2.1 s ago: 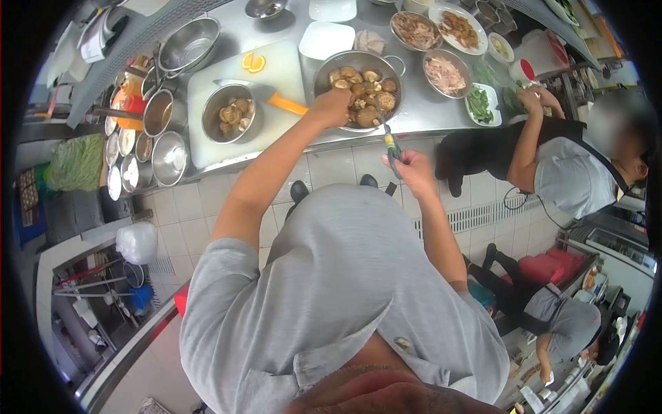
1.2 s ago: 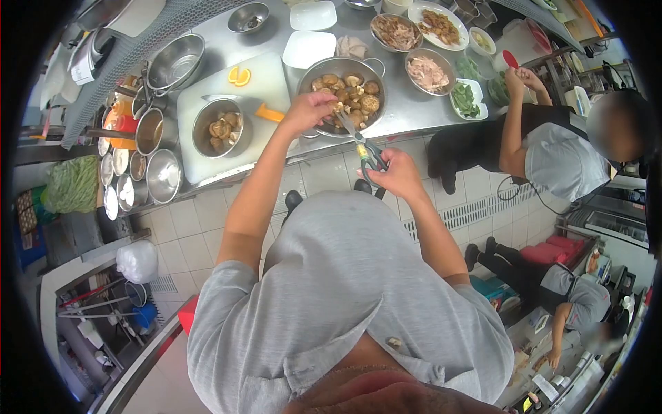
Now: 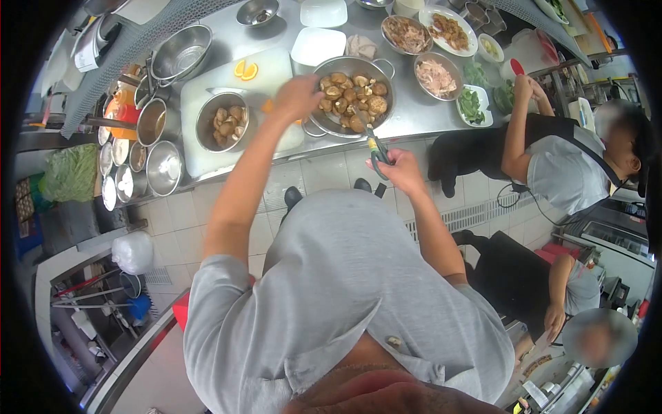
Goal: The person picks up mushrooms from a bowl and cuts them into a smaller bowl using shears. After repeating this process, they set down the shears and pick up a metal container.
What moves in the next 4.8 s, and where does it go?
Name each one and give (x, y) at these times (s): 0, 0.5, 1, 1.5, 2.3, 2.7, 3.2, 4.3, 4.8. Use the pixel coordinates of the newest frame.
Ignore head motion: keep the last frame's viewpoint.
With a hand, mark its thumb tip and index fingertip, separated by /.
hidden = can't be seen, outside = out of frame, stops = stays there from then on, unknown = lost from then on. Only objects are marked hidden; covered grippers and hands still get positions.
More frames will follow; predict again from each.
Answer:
kitchen shears with green and yellow handles: (371, 141) (376, 146) (362, 146) (361, 148) (365, 151) (367, 150) (371, 148) (380, 144) (390, 149)
brown mushroom: hidden (337, 93) (339, 107) (331, 108) (334, 113) (340, 117) (324, 111) hidden hidden
left hand: (320, 95)/(314, 78) (337, 100)/(335, 83) (338, 117)/(339, 97) (329, 118)/(331, 105) (328, 113)/(337, 111) (337, 113)/(342, 117) (321, 107)/(323, 109) (340, 82)/(340, 71) (340, 86)/(343, 75)
right hand: (369, 163)/(386, 170) (371, 171)/(392, 176) (360, 174)/(385, 175) (360, 165)/(374, 175) (369, 180)/(391, 172) (369, 176)/(392, 173) (365, 170)/(384, 180) (374, 167)/(390, 173) (382, 173)/(400, 179)

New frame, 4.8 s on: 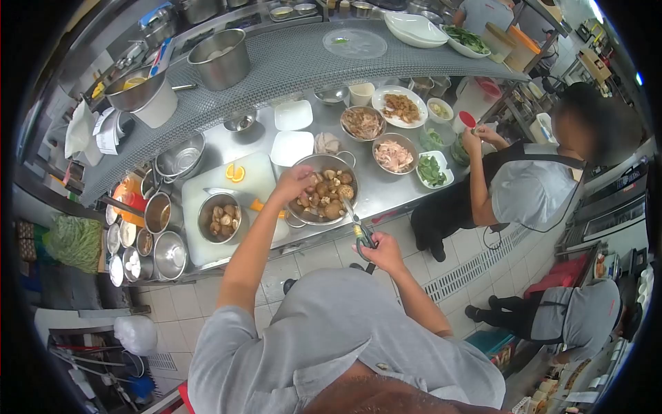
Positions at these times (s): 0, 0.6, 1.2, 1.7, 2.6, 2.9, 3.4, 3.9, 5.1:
kitchen shears with green and yellow handles: (358, 227) (333, 226) (334, 231) (334, 235) (339, 215) (339, 206) (346, 216) (345, 221) (341, 231)
brown mushroom: (311, 182) (307, 194) (313, 206) (316, 208) (269, 202) (243, 203) hidden hidden hidden
brown mushroom: hidden hidden hidden hidden hidden hidden hidden (310, 189) (313, 208)
left hand: (310, 181)/(312, 172) (302, 202)/(304, 184) (312, 208)/(313, 198) (314, 210)/(316, 200) (266, 208)/(268, 192) (242, 210)/(241, 194) (301, 189)/(305, 180) (307, 199)/(313, 181) (311, 218)/(317, 200)
right hand: (354, 248)/(372, 250) (337, 251)/(357, 247) (336, 251)/(355, 253) (333, 250)/(354, 255) (332, 236)/(338, 238) (335, 225)/(341, 227) (344, 236)/(353, 238) (349, 244)/(367, 237) (349, 258)/(368, 244)

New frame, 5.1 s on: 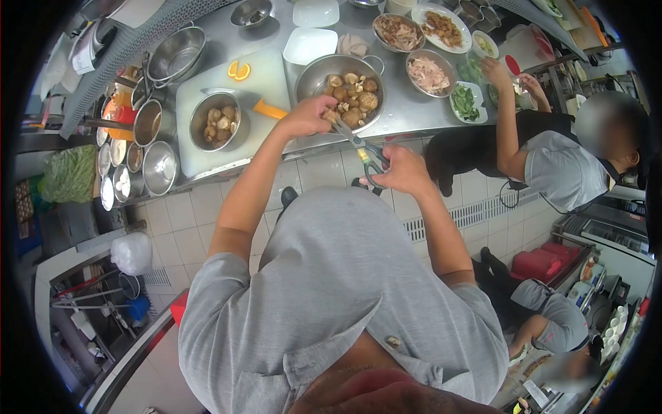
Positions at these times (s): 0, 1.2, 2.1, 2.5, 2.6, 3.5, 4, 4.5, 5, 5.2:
kitchen shears with green and yellow handles: (361, 148) (365, 135) (359, 139) (355, 140) (364, 141) (369, 142) (360, 138) stops
brown mushroom: hidden hidden (334, 105) (329, 109) (316, 103) hidden hidden hidden hidden hidden
left hand: (326, 127)/(336, 106) (321, 107)/(322, 101) (329, 96)/(335, 102) (327, 99)/(329, 107) (314, 94)/(314, 96) (328, 103)/(321, 92) (333, 109)/(333, 94) (330, 114)/(327, 104) (331, 116)/(328, 107) (324, 116)/(323, 104)
right hand: (367, 181)/(390, 169) (364, 160)/(383, 163) (362, 169)/(384, 160) (356, 165)/(375, 169) (359, 162)/(376, 169) (367, 167)/(386, 169) (359, 167)/(382, 166) (356, 164)/(375, 168) (351, 164)/(371, 167) (353, 158)/(369, 167)

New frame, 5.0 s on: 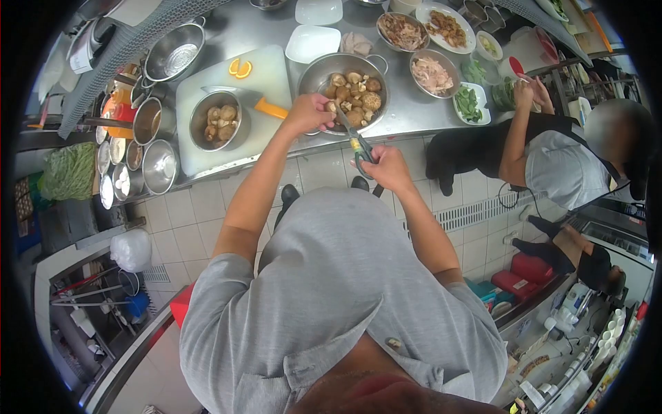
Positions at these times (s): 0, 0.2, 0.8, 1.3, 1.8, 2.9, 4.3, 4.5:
kitchen shears with green and yellow handles: (354, 140) (359, 141) (369, 139) (382, 144) (377, 137) (362, 148) (368, 142) (372, 138)
brown mushroom: hidden hidden hidden hidden hidden (331, 107) (268, 99) hidden
left hand: (333, 116)/(331, 106) (326, 116)/(326, 104) (312, 98)/(308, 84) (263, 100)/(259, 90) (328, 95)/(327, 86) (326, 112)/(329, 93) (266, 103)/(270, 89) (250, 90)/(251, 76)
right hand: (354, 165)/(373, 169) (355, 159)/(372, 168) (366, 162)/(385, 168) (379, 168)/(397, 175) (373, 162)/(390, 168) (366, 178)/(389, 171) (367, 167)/(385, 170) (371, 163)/(390, 167)

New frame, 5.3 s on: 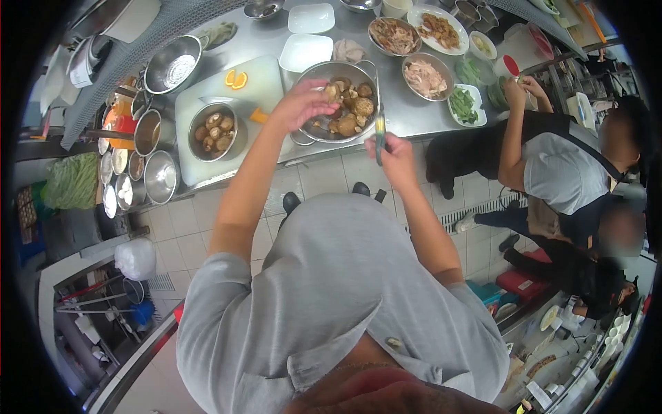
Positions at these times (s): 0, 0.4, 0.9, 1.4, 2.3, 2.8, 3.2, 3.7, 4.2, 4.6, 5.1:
kitchen shears with green and yellow handles: (380, 123) (346, 100) (353, 97) (353, 97) (359, 148) (358, 148) (356, 148) (367, 143) (369, 144) (363, 147) (357, 147)
brown mushroom: (331, 93) (326, 106) (323, 113) (320, 113) (319, 114) (324, 118) (327, 119) (227, 118) hidden hidden hidden
brown mushroom: hidden hidden hidden hidden hidden hidden hidden hidden hidden (316, 102) (327, 113)
left hand: (328, 93)/(331, 87) (321, 112)/(324, 102) (320, 118)/(321, 107) (317, 120)/(319, 108) (316, 121)/(321, 106) (323, 129)/(330, 115) (321, 128)/(328, 117) (225, 125)/(229, 104) (320, 102)/(322, 98) (311, 105)/(316, 89) (324, 115)/(332, 104)
right hand: (368, 143)/(372, 146) (334, 119)/(339, 126) (339, 118)/(339, 120) (342, 120)/(343, 124) (364, 179)/(387, 166) (363, 174)/(385, 171) (360, 174)/(380, 173) (363, 168)/(383, 172) (366, 168)/(383, 172) (363, 176)/(385, 174) (360, 176)/(383, 168)

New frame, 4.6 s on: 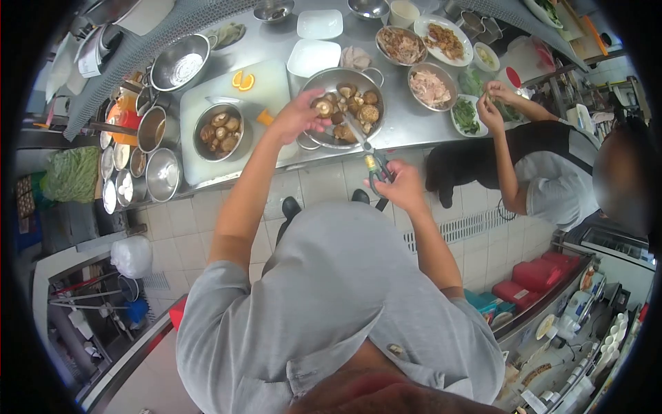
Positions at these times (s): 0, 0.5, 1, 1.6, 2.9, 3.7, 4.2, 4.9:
kitchen shears with green and yellow handles: (369, 154) (363, 155) (361, 152) (331, 147) (327, 143) (375, 145) (360, 148) (371, 152)
brown mushroom: (324, 108) (334, 120) (322, 119) (309, 113) hidden hidden hidden hidden
brown mushroom: hidden hidden hidden hidden hidden (332, 103) (332, 117) (230, 120)
left hand: (320, 110)/(324, 94) (332, 121)/(340, 110) (316, 118)/(324, 109) (307, 117)/(297, 109) (279, 102)/(271, 92) (334, 115)/(339, 98) (331, 128)/(337, 111) (234, 122)/(232, 103)
right hand: (368, 183)/(390, 181) (366, 183)/(388, 176) (359, 176)/(377, 180) (329, 168)/(337, 166) (325, 160)/(335, 168) (374, 174)/(397, 172) (365, 175)/(389, 172) (369, 174)/(386, 178)

